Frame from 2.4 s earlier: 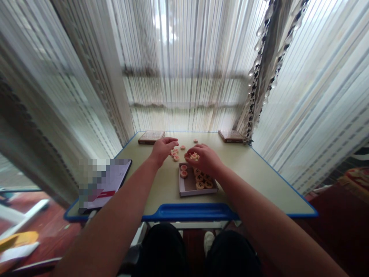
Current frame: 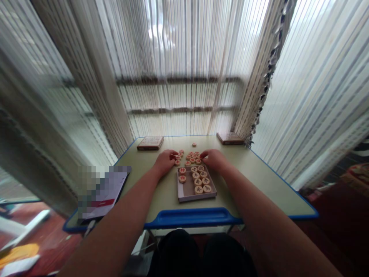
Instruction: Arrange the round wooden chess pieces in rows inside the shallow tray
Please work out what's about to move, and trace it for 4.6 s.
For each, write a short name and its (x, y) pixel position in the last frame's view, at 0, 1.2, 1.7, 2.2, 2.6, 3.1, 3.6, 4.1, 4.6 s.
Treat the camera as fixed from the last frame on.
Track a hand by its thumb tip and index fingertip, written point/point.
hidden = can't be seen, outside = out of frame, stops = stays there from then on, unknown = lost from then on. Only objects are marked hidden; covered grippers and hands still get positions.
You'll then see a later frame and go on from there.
left hand: (174, 161)/(179, 155) (178, 160)/(180, 158) (180, 161)/(181, 158) (176, 158)/(178, 153) (177, 159)/(180, 157) (177, 158)/(179, 156) (176, 158)/(180, 157) (180, 152)/(182, 152) (179, 156)/(182, 155)
right hand: (204, 159)/(200, 158) (204, 154)/(200, 149) (197, 161)/(197, 160) (200, 157)/(197, 155) (197, 157)/(194, 156) (200, 157)/(199, 155) (197, 155)/(195, 155) (199, 158)/(195, 154) (196, 158)/(192, 159)

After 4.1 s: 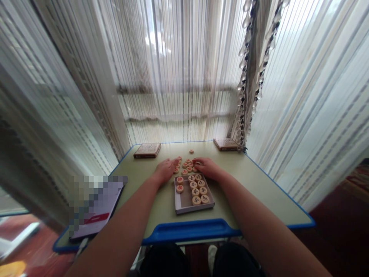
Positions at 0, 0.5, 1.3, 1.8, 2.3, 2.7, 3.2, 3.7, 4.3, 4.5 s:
round wooden chess piece with red character: hidden hidden hidden (198, 167) (199, 166) (198, 168) (197, 166) (191, 165) (180, 185) (180, 184)
left hand: (177, 161)/(179, 160) (176, 165)/(179, 163) (168, 165)/(173, 161) (169, 164)/(173, 160) (169, 165)/(175, 162) (171, 167)/(175, 165) stops
right hand: (196, 166)/(191, 162) (193, 167)/(189, 167) (199, 168)/(197, 166) (197, 170)/(198, 169) (198, 170)/(198, 168) (198, 170)/(197, 168) (197, 170)/(197, 169) (191, 169)/(190, 166) (179, 190)/(178, 189) (179, 191)/(178, 188)

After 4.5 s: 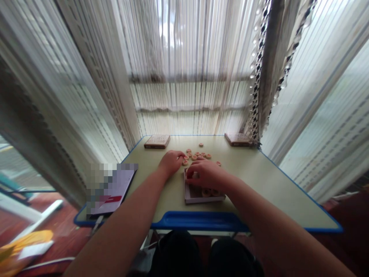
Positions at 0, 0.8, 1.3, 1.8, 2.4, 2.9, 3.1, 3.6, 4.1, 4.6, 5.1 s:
round wooden chess piece with red character: (219, 163) (216, 162) (215, 162) (210, 159) (189, 186) stops
right hand: (189, 181)/(188, 179) (203, 159)/(201, 158) (215, 165)/(212, 161) (210, 162)/(209, 160) (192, 191)/(188, 191) (194, 190)/(189, 190) (193, 190)/(191, 191) (192, 188)/(189, 189) (208, 155)/(204, 155) (208, 159)/(206, 156) (210, 159)/(207, 159)

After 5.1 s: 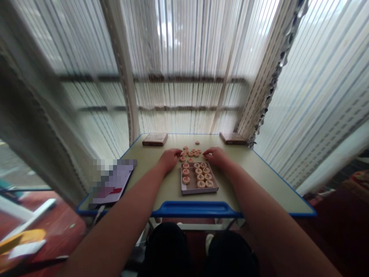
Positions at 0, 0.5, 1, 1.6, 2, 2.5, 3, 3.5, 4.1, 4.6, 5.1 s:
round wooden chess piece with red character: hidden hidden hidden (201, 155) (202, 157) (186, 174) (185, 177) stops
round wooden chess piece with red character: hidden hidden hidden hidden hidden hidden hidden hidden (180, 155) (190, 152) (192, 151)
left hand: (176, 156)/(183, 152) (176, 157)/(184, 153) (176, 155)/(179, 154) (181, 157)/(181, 155) (180, 155)/(181, 151) (180, 155)/(181, 151) (180, 155)/(181, 152) (178, 156)/(181, 153) (180, 157)/(180, 155) (191, 155)/(188, 151) (191, 155)/(191, 150)
right hand: (206, 155)/(203, 155) (206, 157)/(205, 157) (205, 157)/(206, 156) (202, 155)/(203, 155) (203, 156)/(204, 154) (189, 179)/(186, 176) (189, 179)/(185, 179) (188, 180)/(186, 180) (191, 167)/(185, 161) (193, 152)/(192, 149) (193, 152)/(193, 149)

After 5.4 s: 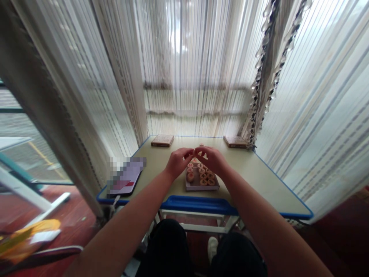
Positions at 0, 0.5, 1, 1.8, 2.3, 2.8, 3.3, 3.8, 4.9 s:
round wooden chess piece with red character: (194, 153) (194, 183) (190, 182) stops
left hand: (194, 155)/(194, 151) (180, 169)/(182, 164) (187, 182)/(189, 183) (187, 186)/(191, 188) (187, 185)/(191, 184) (184, 182)/(187, 185) (183, 179)/(186, 182) (183, 179)/(188, 180) (182, 174)/(188, 172)
right hand: (197, 156)/(194, 152) (197, 188)/(195, 185) (193, 189)/(190, 182) (199, 178)/(198, 177) (194, 179)/(198, 177) (192, 178)/(196, 174) (189, 177)/(189, 172) (187, 178)/(190, 177) (194, 170)/(194, 171)

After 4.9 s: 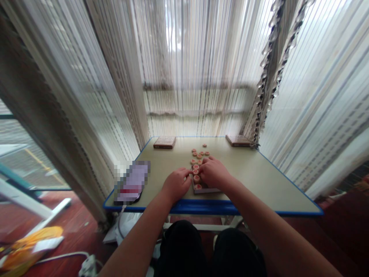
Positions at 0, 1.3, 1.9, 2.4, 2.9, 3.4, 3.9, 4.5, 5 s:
round wooden chess piece with red character: hidden hidden (203, 152) (203, 152) (203, 152) (209, 158) stops
left hand: (190, 177)/(195, 175) (188, 171)/(190, 170) (194, 148)/(197, 148) (193, 152)/(196, 150) (197, 154)/(198, 153) (195, 151)/(196, 156) (197, 152)/(198, 157) stops
right hand: (201, 173)/(200, 174) (211, 151)/(209, 154) (216, 161)/(216, 160) (214, 158)/(210, 158) (207, 154)/(203, 154) (209, 158)/(208, 160) (207, 159)/(206, 160) (208, 160)/(207, 159) (218, 156)/(214, 154)

